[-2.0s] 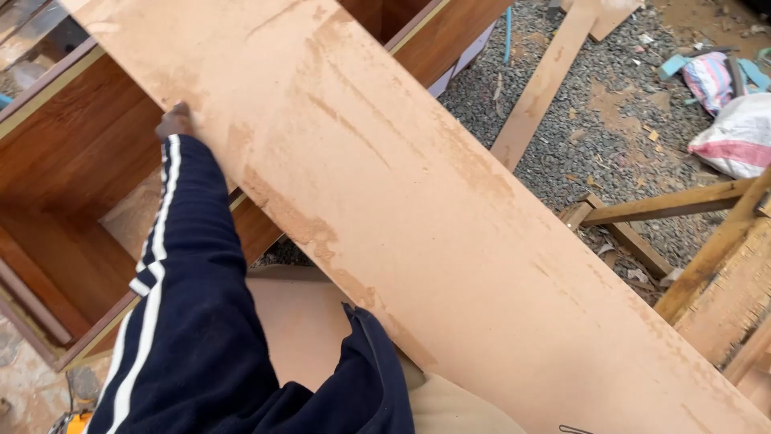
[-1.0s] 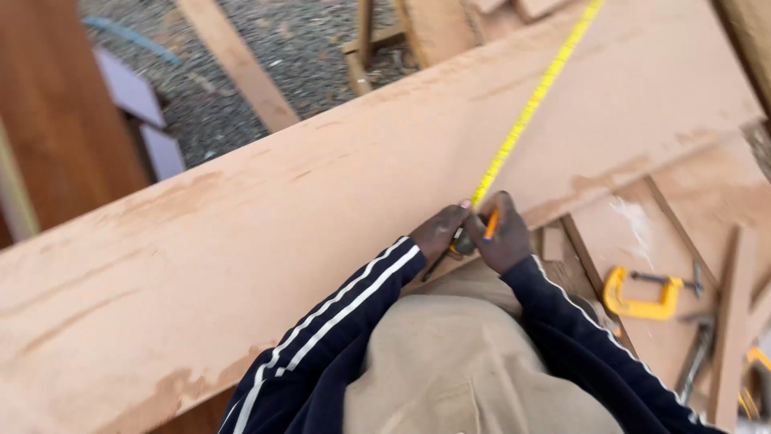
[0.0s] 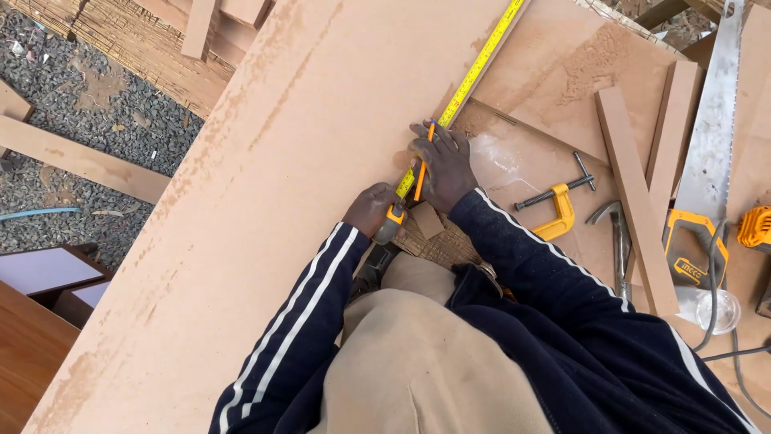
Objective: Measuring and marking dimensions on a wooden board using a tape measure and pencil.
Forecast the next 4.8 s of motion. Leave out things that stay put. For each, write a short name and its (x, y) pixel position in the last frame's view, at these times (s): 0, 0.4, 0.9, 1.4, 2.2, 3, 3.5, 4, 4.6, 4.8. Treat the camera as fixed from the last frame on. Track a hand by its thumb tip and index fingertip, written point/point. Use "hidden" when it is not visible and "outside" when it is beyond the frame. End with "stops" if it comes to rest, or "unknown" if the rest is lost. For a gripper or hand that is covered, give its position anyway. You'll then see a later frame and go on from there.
yellow and black tape measure: (390, 222) (406, 205) (400, 214) (397, 231) (415, 240) stops
orange pen: (424, 163) (446, 140) (447, 139) (462, 130) (488, 82) (504, 52) (506, 52) (497, 74) (485, 88) (484, 89)
left hand: (409, 203)/(411, 209) (420, 182)/(422, 187) (402, 189)/(403, 191) (404, 192)/(397, 203) (405, 199)/(394, 217) stops
right hand: (412, 159)/(412, 149) (431, 136)/(431, 125) (433, 134)/(431, 124) (445, 128)/(441, 118) (452, 111)/(459, 104) (464, 68)/(471, 68) (469, 69)/(474, 66) (464, 96)/(469, 92) (461, 112)/(458, 109) (461, 113)/(459, 110)

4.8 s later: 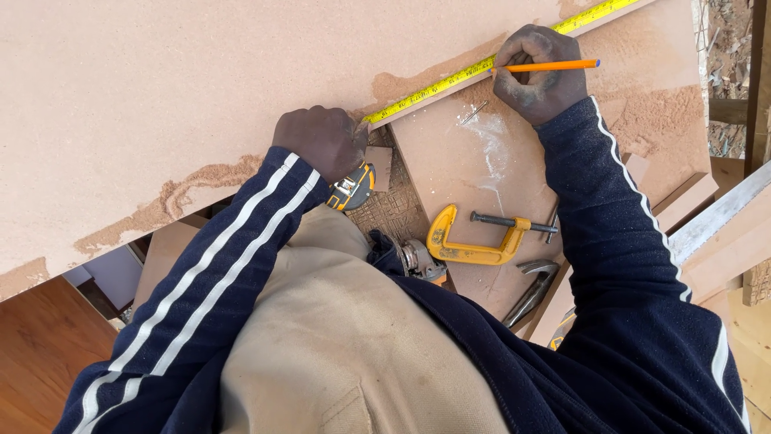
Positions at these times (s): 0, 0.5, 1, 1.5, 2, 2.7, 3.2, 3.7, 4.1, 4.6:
yellow and black tape measure: (352, 188) (353, 187) (355, 188) (356, 188) (357, 186) (336, 190) (227, 70) outside outside outside
orange pen: (547, 66) (545, 70) (546, 70) (546, 68) (547, 68) (577, 59) (489, 125) (426, 19) (425, 13) (420, 10)
left hand: (368, 129)/(340, 142) (368, 130)/(340, 142) (368, 130)/(339, 141) (368, 133)/(342, 141) (367, 139)/(344, 139) (368, 147)/(375, 147) (250, 3)/(262, 38) outside outside outside
right hand: (500, 75)/(501, 69) (499, 78)/(499, 71) (498, 80)/(499, 71) (497, 78)/(499, 73) (498, 80)/(500, 75) (506, 66)/(517, 60) (420, 111)/(428, 103) (366, 13)/(375, 21) (365, 4)/(374, 12) (363, 0)/(372, 9)

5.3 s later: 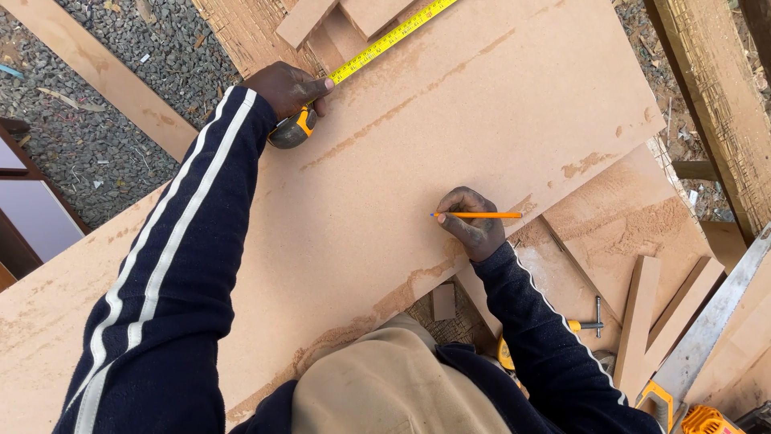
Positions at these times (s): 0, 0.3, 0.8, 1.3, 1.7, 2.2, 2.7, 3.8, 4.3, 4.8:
yellow and black tape measure: (293, 128) (293, 127) (319, 137) (322, 141) (323, 142) (324, 143) (323, 143) (326, 142) (318, 145) (395, 285)
orange pen: (478, 215) (478, 215) (470, 88) (443, 1) (439, 10) (440, 11) (442, 9) (436, 12) (491, 94) (607, 293)
left hand: (334, 81)/(320, 114) (330, 80)/(316, 116) (327, 87)/(305, 94) (322, 85)/(305, 94) (323, 85)/(306, 96) (322, 85)/(308, 98) (321, 84)/(309, 98) (323, 90)/(312, 100) (334, 91)/(319, 111) (437, 242)/(417, 270)
right hand: (438, 215)/(442, 215) (438, 215)/(441, 215) (429, 88)/(435, 88) (417, 20)/(417, 21) (415, 18)/(423, 16) (416, 20)/(418, 22) (415, 23)/(417, 24) (416, 18)/(423, 13) (451, 103)/(449, 106) (620, 268)/(629, 254)

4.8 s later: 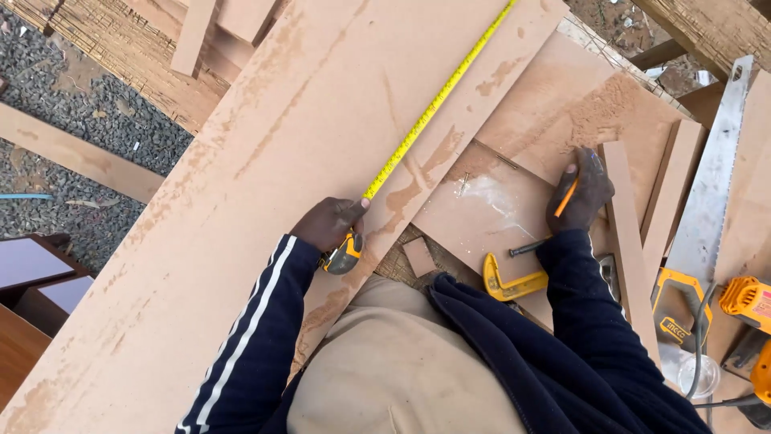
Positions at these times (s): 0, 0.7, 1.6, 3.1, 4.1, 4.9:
yellow and black tape measure: (343, 253) (374, 274) (398, 283) (390, 293) outside outside
orange pen: (566, 197) (566, 184) (483, 139) (468, 140) (249, 381) (181, 143)
long wide MDF board: (229, 241) (229, 241) (229, 241) (229, 241) (229, 241) (244, 252)
left hand: (367, 201)/(362, 234) (399, 223)/(393, 253) (405, 233)/(388, 256) (402, 227)/(405, 271) outside outside
right hand: (568, 166)/(573, 150) (566, 159)/(572, 143) (459, 129)/(469, 100) (451, 131)/(460, 89) (232, 400)/(211, 388) (163, 173)/(188, 147)

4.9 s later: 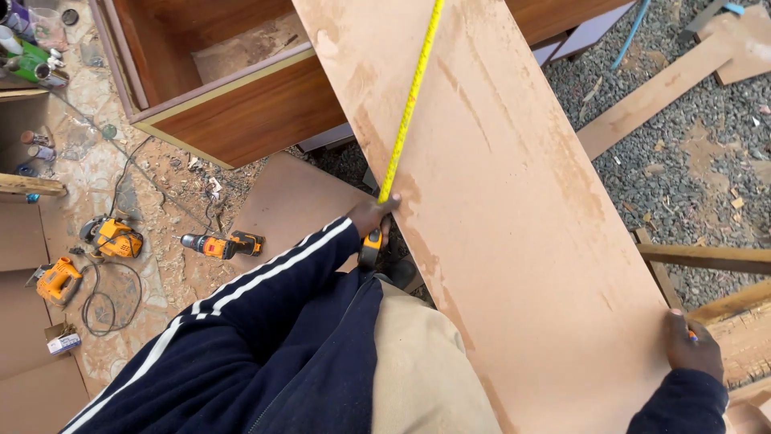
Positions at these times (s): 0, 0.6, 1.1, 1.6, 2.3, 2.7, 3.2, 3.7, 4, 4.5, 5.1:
yellow and black tape measure: (372, 247) (363, 275) (382, 199) (487, 176) (576, 112) (582, 113) (577, 113) (563, 101) (583, 111) (574, 93) (569, 87)
orange pen: (692, 335) (604, 400) (435, 285) (502, 207) (587, 135) (591, 136) (583, 135) (597, 40) outside outside outside
long wide MDF board: (542, 283) (513, 191) stops
left hand: (401, 193)/(385, 230) (412, 257)/(385, 273) (387, 118)/(405, 162) (479, 127)/(490, 139) (486, 41)/(482, 2) (506, 53)/(503, 9) (540, 106)/(547, 58) (543, 108)/(548, 59) (535, 107)/(541, 74) (528, 94)/(540, 73) (523, 92)/(541, 71)
right hand: (676, 307)/(675, 323) (593, 359)/(605, 366) (405, 261)/(418, 247) (472, 186)/(498, 166) (557, 119)/(591, 103) (563, 121)/(593, 104) (564, 121)/(586, 102) (591, 4)/(581, 20) outside outside outside

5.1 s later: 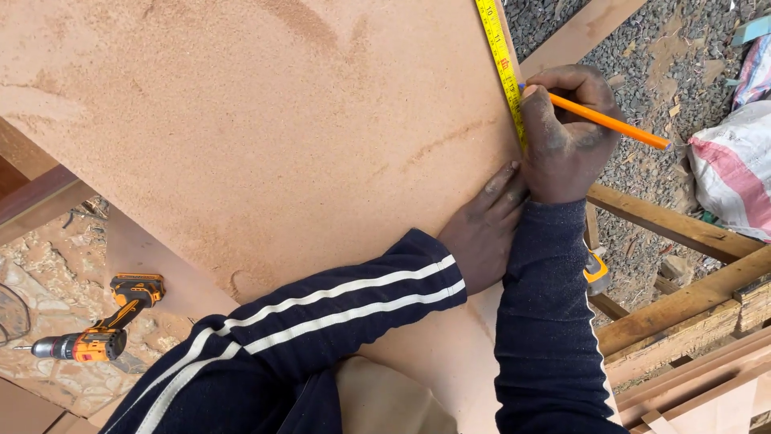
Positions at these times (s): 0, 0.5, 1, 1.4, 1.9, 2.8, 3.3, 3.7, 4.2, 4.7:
yellow and black tape measure: (594, 272) (595, 271) (595, 271) (594, 270) (592, 274) (543, 297) (366, 397) (357, 407) (346, 406) (335, 415)
orange pen: (598, 117) (597, 114) (597, 115) (597, 113) (594, 115) (552, 331) (394, 418) (385, 426) outside outside
left hand: (524, 237)/(553, 196) (524, 238)/(551, 197) (524, 239)/(551, 197) (523, 240)/(547, 197) (524, 239)/(549, 198) (503, 262)/(530, 223) (327, 373)/(311, 348) (326, 376)/(300, 365) (322, 371)/(297, 355) (311, 397)/(309, 371)
right hand: (535, 88)/(534, 86) (537, 88)/(535, 87) (536, 87)/(534, 87) (537, 86)/(535, 85) (534, 88)/(532, 88) (517, 292)/(549, 286) (352, 383)/(374, 367) (345, 389)/(365, 376) (331, 401)/(352, 385) (315, 420)/(345, 393)

